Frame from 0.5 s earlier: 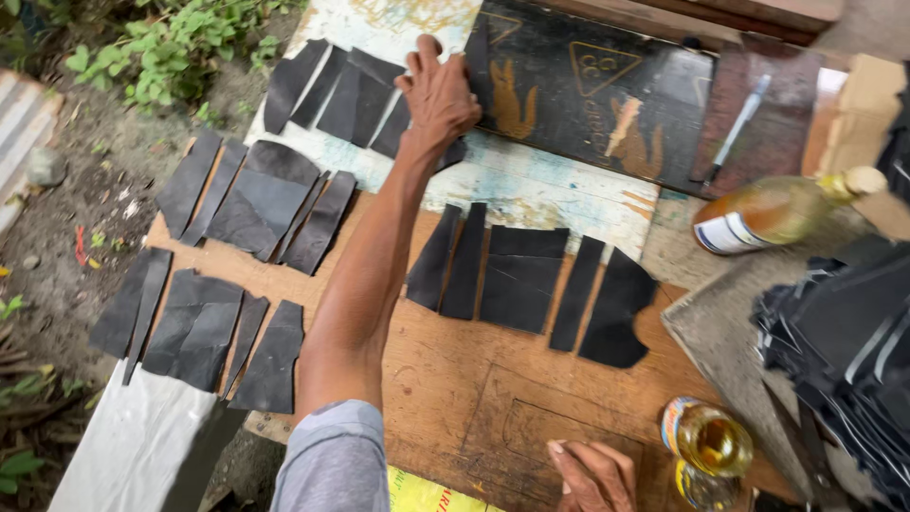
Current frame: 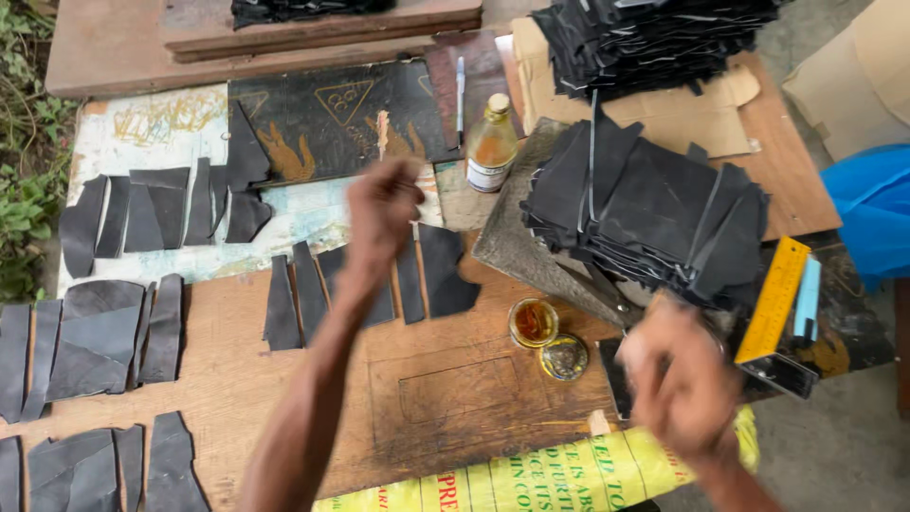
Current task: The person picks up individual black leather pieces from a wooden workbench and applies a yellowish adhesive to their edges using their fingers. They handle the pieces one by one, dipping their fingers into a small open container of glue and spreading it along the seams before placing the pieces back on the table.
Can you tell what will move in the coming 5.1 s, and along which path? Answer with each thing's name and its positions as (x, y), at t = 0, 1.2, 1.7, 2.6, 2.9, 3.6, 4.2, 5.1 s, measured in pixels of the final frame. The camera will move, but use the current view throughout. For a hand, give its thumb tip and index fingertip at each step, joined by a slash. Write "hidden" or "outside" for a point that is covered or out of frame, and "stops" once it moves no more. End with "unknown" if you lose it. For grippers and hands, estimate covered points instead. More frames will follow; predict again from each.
triangular black leather piece: hidden (472, 316) (417, 398) (421, 414) (428, 413) (453, 423) (462, 425) (451, 411)
left hand: (413, 175)/(422, 170) (478, 344)/(474, 296) (429, 416)/(413, 370) (439, 436)/(422, 387) (448, 438)/(429, 382) (471, 476)/(442, 376) (480, 484)/(453, 378) (470, 467)/(439, 366)
right hand: (640, 335)/(636, 344) (569, 353)/(530, 344) (566, 342)/(533, 340) (564, 350)/(528, 345) (554, 341)/(522, 339) (487, 427)/(475, 378) (495, 442)/(478, 387) (510, 476)/(487, 430)

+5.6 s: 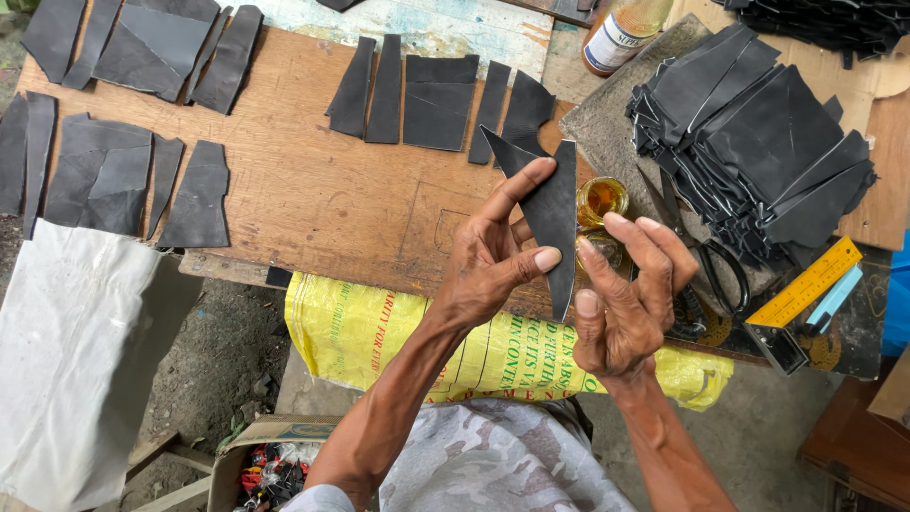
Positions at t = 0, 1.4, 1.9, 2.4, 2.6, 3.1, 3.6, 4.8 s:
triangular black leather piece: (549, 206) (533, 173) (558, 226) (473, 203) (443, 198) (417, 240) (545, 251) (562, 279)
left hand: (557, 257)/(544, 164) (564, 244)/(518, 126) (568, 306)/(554, 174) (479, 206)/(437, 152) (435, 199)/(368, 149) (405, 255)/(383, 214) (536, 280)/(528, 238) (551, 314)/(571, 230)
right hand: (585, 292)/(581, 244) (581, 307)/(585, 252) (598, 288)/(582, 223) (639, 236)/(612, 217) (643, 230)/(617, 217) (658, 212)/(638, 200) (556, 250)/(606, 189) (603, 257)/(606, 201)

